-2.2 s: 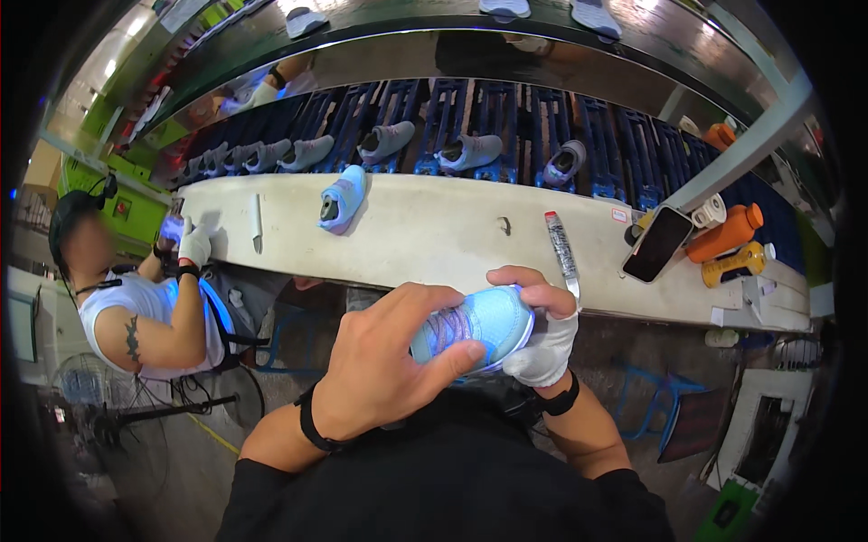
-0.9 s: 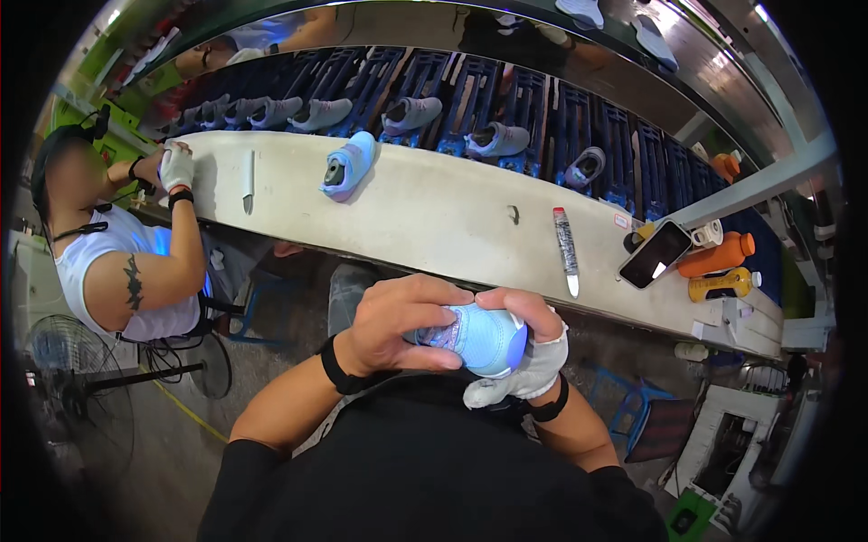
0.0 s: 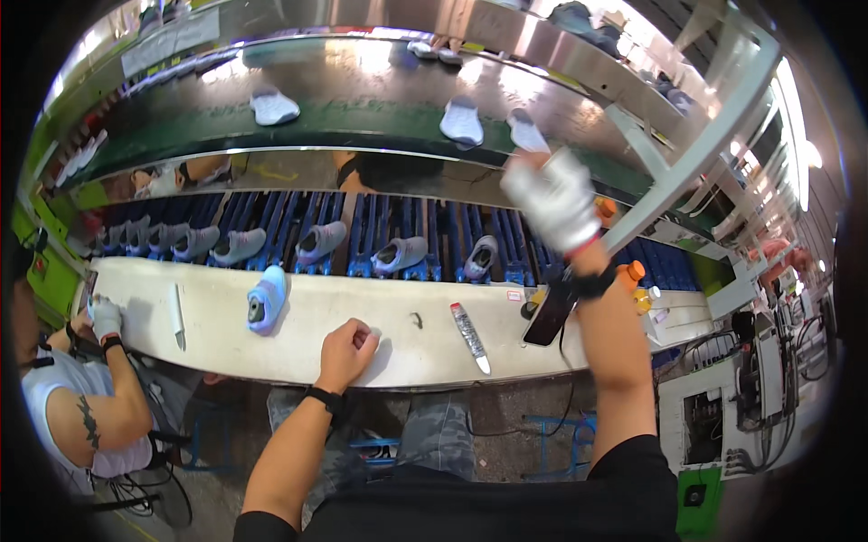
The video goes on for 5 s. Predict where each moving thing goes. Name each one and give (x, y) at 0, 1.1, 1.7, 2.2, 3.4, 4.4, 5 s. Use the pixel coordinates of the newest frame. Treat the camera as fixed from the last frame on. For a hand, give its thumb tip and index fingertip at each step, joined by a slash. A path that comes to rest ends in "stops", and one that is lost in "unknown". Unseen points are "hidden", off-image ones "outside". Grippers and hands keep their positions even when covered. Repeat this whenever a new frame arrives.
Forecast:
light blue shoe upper on a last: (481, 257) (400, 340) (407, 369) (404, 377) (376, 385) (437, 382) (408, 404)
white and purple shoe sole: (526, 133) (529, 134) (446, 224) (409, 401) (386, 404) (436, 399) (409, 410)
left hand: (376, 337)/(367, 337) (414, 356)/(390, 313) (401, 392)/(409, 368) (403, 410)/(390, 403) (391, 423)/(381, 377) (421, 411)/(415, 395) (399, 426)/(387, 412)
right hand: (513, 174)/(516, 166) (521, 142)/(527, 133) (472, 260)/(481, 256) (416, 414)/(427, 398) (385, 419)/(396, 397) (422, 422)/(434, 382) (418, 435)/(430, 399)

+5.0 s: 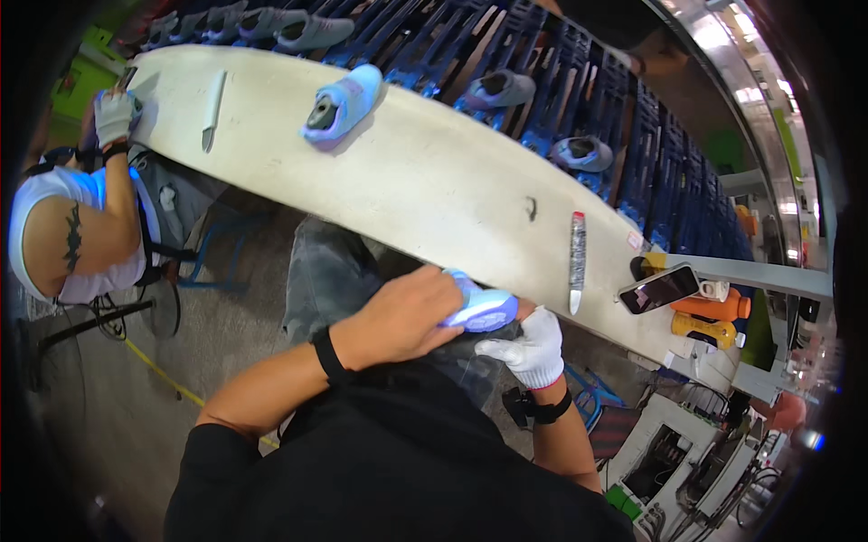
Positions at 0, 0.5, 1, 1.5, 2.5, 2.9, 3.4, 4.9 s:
light blue shoe upper on a last: (472, 295) (491, 279) (503, 225) (509, 214) (460, 230) (437, 263) (535, 282) hidden
white and purple shoe sole: (484, 316) (493, 309) (535, 226) (534, 210) (464, 251) (427, 293) (523, 306) hidden
light blue shoe upper on a last: (582, 153) (582, 153) (582, 153) (582, 153) (582, 153) (582, 153) (582, 153) (473, 274)
white and purple shoe sole: outside outside outside outside outside outside outside (626, 261)
left hand: (459, 326)/(457, 308) (434, 275)/(468, 246) (480, 259)/(488, 205) (486, 240)/(483, 189) (457, 291)/(471, 205) (426, 304)/(420, 259) (598, 184)/(602, 145) (448, 272)/(469, 250)
right hand: (471, 342)/(502, 302) (521, 307)/(541, 267) (538, 225)/(533, 191) (551, 197)/(528, 171) (458, 260)/(487, 229) (437, 292)/(458, 246) (515, 323)/(571, 280) (623, 290)/(636, 267)

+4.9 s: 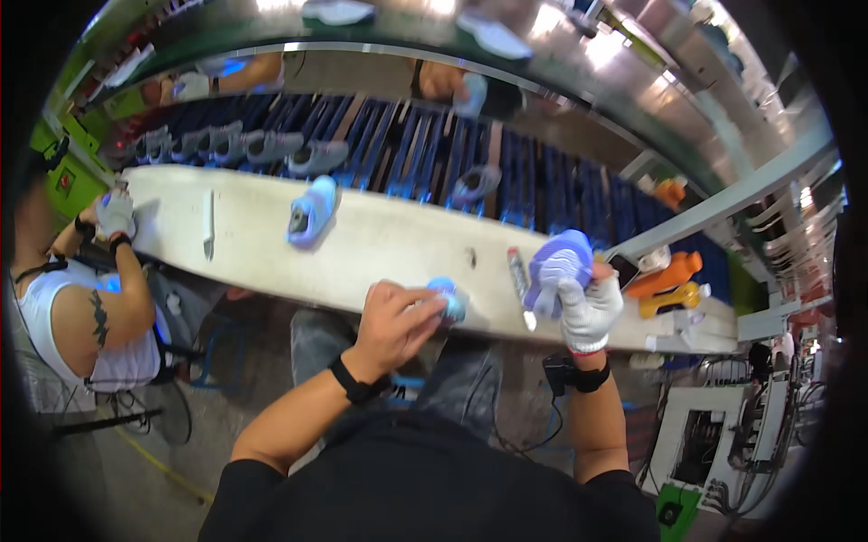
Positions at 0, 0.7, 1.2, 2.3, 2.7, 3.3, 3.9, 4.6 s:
light blue shoe upper on a last: (442, 301) (445, 307) (437, 311) (399, 320) (455, 311) (461, 313) (457, 317) (423, 273)
white and purple shoe sole: (559, 268) (451, 335) (442, 340) (401, 342) (461, 334) (467, 336) (464, 349) (449, 270)
left hand: (431, 320)/(441, 297) (443, 343)/(423, 333) (431, 342)/(412, 331) (406, 346)/(402, 307) (440, 347)/(447, 308) (457, 348)/(440, 324) (442, 350)/(440, 324) (420, 306)/(417, 259)
right hand: (554, 285)/(560, 267) (448, 345)/(462, 335) (442, 342)/(463, 340) (418, 344)/(437, 332) (444, 353)/(472, 297) (436, 351)/(471, 305) (440, 365)/(463, 330) (436, 265)/(433, 241)

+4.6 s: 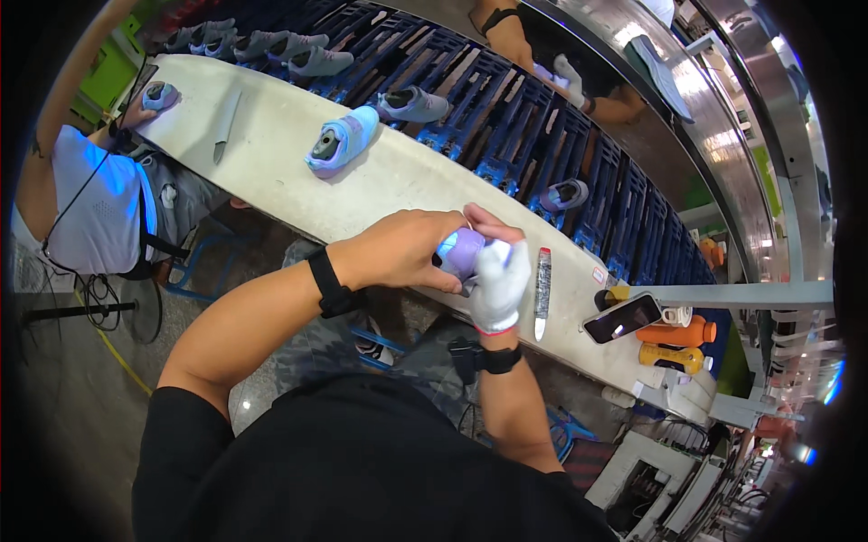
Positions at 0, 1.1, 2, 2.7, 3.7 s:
light blue shoe upper on a last: (462, 252) (491, 285) (403, 269) hidden hidden
white and purple shoe sole: (488, 257) (506, 288) (399, 291) hidden hidden
light blue shoe upper on a last: (564, 195) (564, 195) (564, 195) (564, 195) (385, 222)
left hand: (451, 286)/(464, 236) (461, 286)/(496, 241) (392, 310)/(398, 255) (533, 212)/(534, 188) (386, 229)/(400, 203)
right hand: (486, 251)/(489, 224) (517, 255)/(506, 221) (405, 300)/(444, 265) (754, 82)/(764, 87) (659, 108)/(675, 117)

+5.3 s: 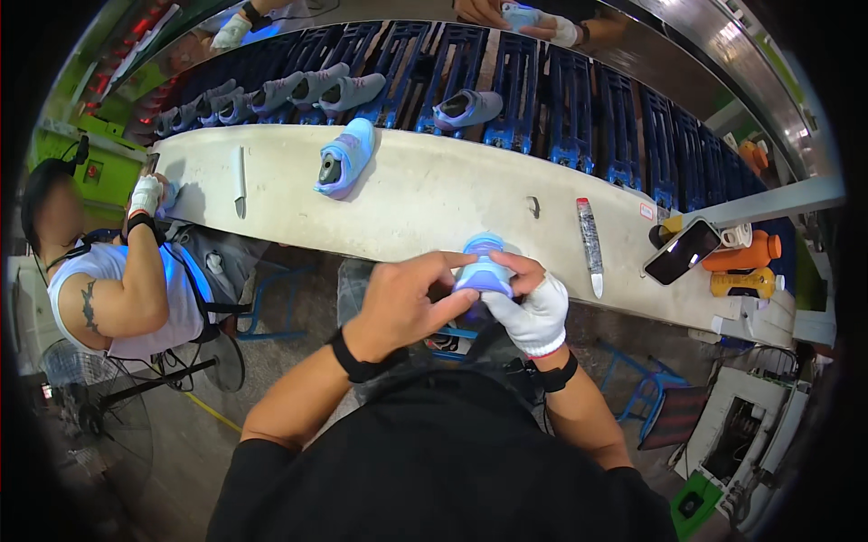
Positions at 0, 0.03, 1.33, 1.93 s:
light blue shoe upper on a last: (483, 262) (476, 263) (509, 275) (490, 272)
white and purple shoe sole: (483, 289) (475, 289) (518, 300) (501, 296)
left hand: (469, 305)/(450, 276) (464, 305)/(447, 269) (496, 310)/(482, 298) (462, 295)/(472, 251)
right hand: (481, 299)/(506, 295) (476, 298)/(503, 293) (486, 322)/(509, 274) (555, 245)/(539, 236)

